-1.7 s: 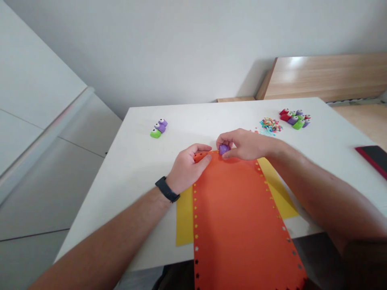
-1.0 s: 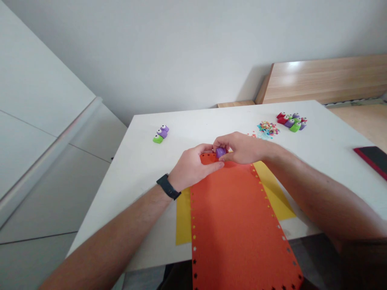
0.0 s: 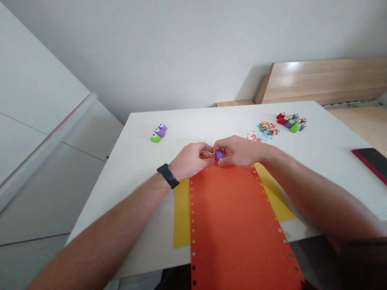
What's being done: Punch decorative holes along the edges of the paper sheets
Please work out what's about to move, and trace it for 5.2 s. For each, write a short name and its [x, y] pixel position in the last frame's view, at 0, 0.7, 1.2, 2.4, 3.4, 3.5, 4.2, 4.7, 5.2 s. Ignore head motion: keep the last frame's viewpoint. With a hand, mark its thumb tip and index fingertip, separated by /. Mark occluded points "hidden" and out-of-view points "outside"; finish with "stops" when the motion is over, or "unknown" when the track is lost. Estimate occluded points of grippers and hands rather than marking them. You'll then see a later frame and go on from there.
left hand: [216, 160]/[216, 154] [217, 160]/[217, 155] [220, 168]/[218, 153] [224, 165]/[219, 153] [214, 158]/[215, 153] [214, 158]/[214, 153] [215, 160]/[215, 151] [226, 164]/[219, 153] [226, 167]/[219, 154]

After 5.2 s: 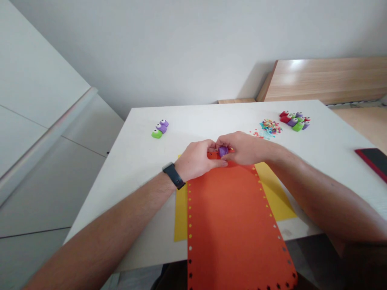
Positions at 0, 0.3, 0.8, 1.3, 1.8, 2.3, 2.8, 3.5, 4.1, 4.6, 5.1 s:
left hand: [228, 164]/[221, 151] [217, 158]/[220, 152] [216, 156]/[220, 150] [219, 161]/[220, 148] [228, 167]/[222, 148] [226, 165]/[221, 152] [226, 166]/[221, 151] [215, 155]/[217, 150] [214, 155]/[217, 152] [220, 160]/[219, 147] [229, 166]/[224, 148]

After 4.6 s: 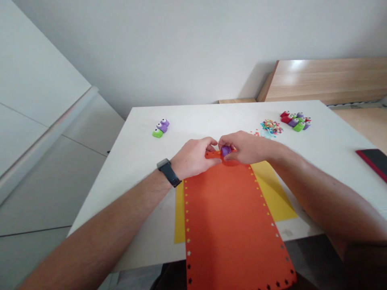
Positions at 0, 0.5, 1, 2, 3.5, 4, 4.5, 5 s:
orange paper sheet with punched holes: [229, 214] [227, 215] [226, 216] [228, 211] [223, 213] stops
left hand: [220, 160]/[219, 147] [230, 165]/[224, 147] [229, 164]/[223, 150] [215, 153]/[220, 143] [227, 161]/[224, 145] [231, 162]/[226, 147] [230, 161]/[225, 148] [232, 162]/[228, 144]

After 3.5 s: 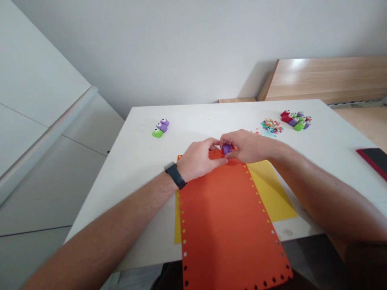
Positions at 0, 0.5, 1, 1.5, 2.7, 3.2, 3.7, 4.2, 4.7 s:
orange paper sheet with punched holes: [224, 213] [221, 214] [221, 214] [222, 212] [220, 211] [218, 212] [216, 214] [216, 216] [216, 211]
left hand: [228, 160]/[224, 145] [232, 162]/[226, 147] [230, 161]/[225, 148] [232, 162]/[228, 144] [215, 152]/[221, 144] [232, 163]/[225, 144] [230, 161]/[225, 147] stops

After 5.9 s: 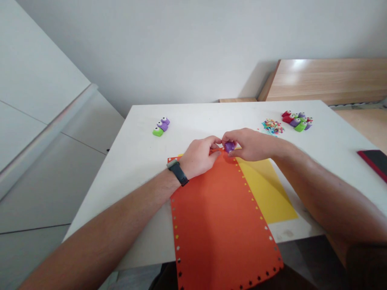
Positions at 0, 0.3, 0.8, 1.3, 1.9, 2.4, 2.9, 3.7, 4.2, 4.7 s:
small purple craft punch: [230, 147] [230, 147] [229, 147] [229, 147] [227, 148] [226, 150] [227, 148] [233, 134] [230, 137] [229, 140]
left hand: [219, 152]/[223, 144] [223, 154]/[224, 143] [221, 152]/[224, 143] [226, 155]/[225, 143] [233, 160]/[227, 145] [231, 160]/[226, 148] [231, 161]/[226, 144] [216, 148]/[219, 147] [217, 147]/[217, 149] [217, 147]/[217, 150]
right hand: [231, 154]/[225, 149] [231, 154]/[227, 150] [231, 154]/[226, 150] [231, 155]/[226, 151] [230, 156]/[225, 152] [228, 157]/[222, 152] [229, 155]/[225, 150] [232, 141]/[229, 135] [229, 144]/[227, 139] [228, 145]/[226, 139]

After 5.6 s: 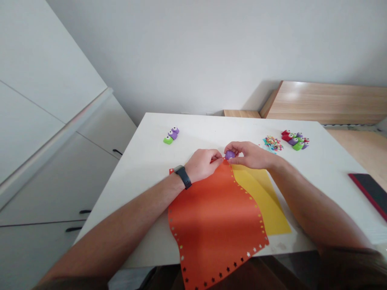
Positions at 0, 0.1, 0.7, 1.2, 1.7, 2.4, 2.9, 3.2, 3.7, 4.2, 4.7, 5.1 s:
small purple craft punch: [230, 155] [229, 156] [230, 155] [230, 154] [230, 154] [229, 155] [227, 155] [227, 155] [233, 146] [233, 151] [240, 155] [241, 155]
left hand: [223, 159]/[223, 162] [223, 160]/[223, 162] [223, 159]/[223, 162] [223, 160]/[223, 163] [223, 160]/[223, 162] [232, 167]/[227, 156] [234, 165]/[229, 156] [232, 165]/[228, 156] [221, 160]/[223, 155] [223, 158]/[224, 156] [222, 156]/[223, 157] [220, 154]/[219, 156]
right hand: [229, 161]/[226, 156] [229, 162]/[225, 157] [230, 162]/[227, 157] [229, 161]/[227, 157] [229, 161]/[226, 157] [229, 161]/[226, 156] [228, 162]/[224, 157] [227, 162]/[223, 158] [231, 152]/[230, 146] [234, 151]/[230, 150] [244, 150]/[236, 157] [242, 156]/[239, 156]

